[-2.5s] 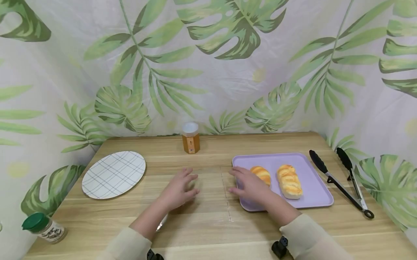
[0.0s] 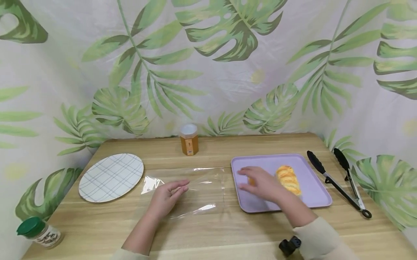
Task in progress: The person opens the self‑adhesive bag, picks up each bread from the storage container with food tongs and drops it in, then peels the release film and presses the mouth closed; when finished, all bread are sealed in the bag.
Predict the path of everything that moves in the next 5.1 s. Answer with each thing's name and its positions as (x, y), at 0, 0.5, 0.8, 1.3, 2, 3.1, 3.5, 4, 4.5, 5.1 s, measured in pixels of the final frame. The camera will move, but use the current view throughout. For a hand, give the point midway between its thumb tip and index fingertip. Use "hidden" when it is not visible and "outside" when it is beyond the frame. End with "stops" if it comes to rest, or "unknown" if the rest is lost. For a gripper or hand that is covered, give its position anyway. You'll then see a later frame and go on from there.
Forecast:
black and steel food tongs: (341, 182) (341, 182) (339, 180) (340, 180) (323, 191) (314, 209) (316, 209) (309, 201) (273, 196) (244, 192)
long ridged bread loaf: (289, 180) (289, 180) (289, 180) (289, 180) (289, 180) (289, 180) (291, 181) (279, 174) (238, 186) (208, 193)
right hand: (231, 178) (320, 166) (334, 176) (332, 178) (319, 192) (305, 210) (307, 211) (305, 204) (272, 197) (240, 191)

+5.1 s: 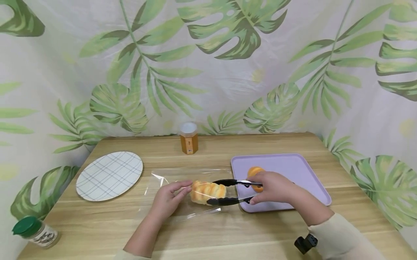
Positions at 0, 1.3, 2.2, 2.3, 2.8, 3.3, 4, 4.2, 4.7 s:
black and steel food tongs: (246, 192) (219, 197) (247, 196) (252, 196) (284, 195) (287, 200) stops
long ridged bread loaf: (208, 192) (189, 203) stops
right hand: (240, 190) (214, 195) (242, 193) (246, 193) (277, 196) (283, 202) (279, 206) stops

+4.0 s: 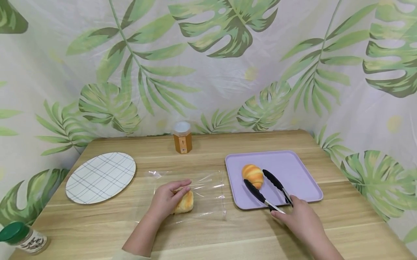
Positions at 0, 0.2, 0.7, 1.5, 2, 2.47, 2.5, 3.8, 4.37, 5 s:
black and steel food tongs: (278, 199) (278, 199) (280, 198) (268, 198) (249, 192) (237, 189) (237, 189) (219, 184) (228, 186) (291, 179)
round croissant bread: (253, 176) (253, 176) (253, 176) (230, 186) (211, 187) (201, 184) (200, 184) (189, 182) stops
right hand: (273, 203) (274, 203) (275, 202) (265, 201) (246, 194) (235, 190) (234, 190) (217, 187) (227, 187) (287, 181)

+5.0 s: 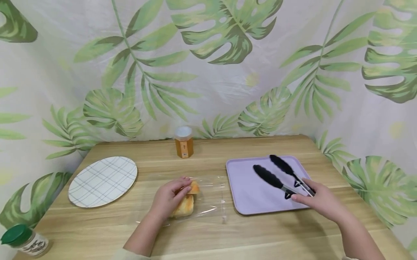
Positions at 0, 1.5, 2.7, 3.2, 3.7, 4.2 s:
black and steel food tongs: (291, 183) (330, 180) stops
left hand: (184, 184) (184, 185) (183, 181) (185, 183) (177, 171) (187, 156)
right hand: (288, 186) (324, 176) (210, 207) (202, 200) (204, 203) (205, 205)

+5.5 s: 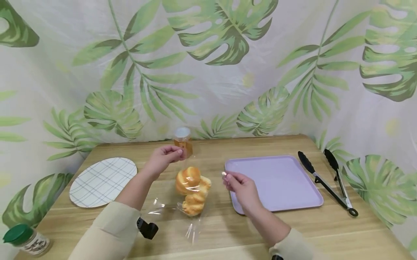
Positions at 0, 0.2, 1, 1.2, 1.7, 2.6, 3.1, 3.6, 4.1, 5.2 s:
clear self-adhesive plastic bag: (191, 191) (194, 183) (199, 167) (198, 169) (199, 176) stops
long ridged bread loaf: (197, 198) (203, 187) (208, 181) (207, 181) (208, 189) (206, 187) stops
round croissant bread: (188, 181) (190, 176) (194, 169) (193, 172) (191, 197) (190, 198) (189, 200) stops
thin clear release film strip: hidden hidden hidden hidden hidden hidden hidden hidden (202, 147) (239, 130)
left hand: (176, 152) (170, 151) (162, 142) (158, 145) (158, 156) (163, 150) (166, 155) (171, 159) (173, 158) (159, 154)
right hand: (218, 174) (220, 163) (222, 140) (225, 142) (224, 149) (192, 143) (162, 152) (167, 154) (174, 149) (260, 114)

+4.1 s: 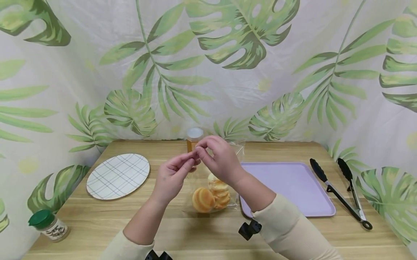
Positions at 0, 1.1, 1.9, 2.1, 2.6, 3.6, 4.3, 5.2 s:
thin clear release film strip: (218, 147) (254, 133) (286, 135) (290, 136) hidden hidden hidden hidden
left hand: (189, 156) (176, 152) stops
right hand: (191, 148) (276, 118) (322, 119) (326, 120) (351, 125) (289, 208) (262, 216) (254, 198)

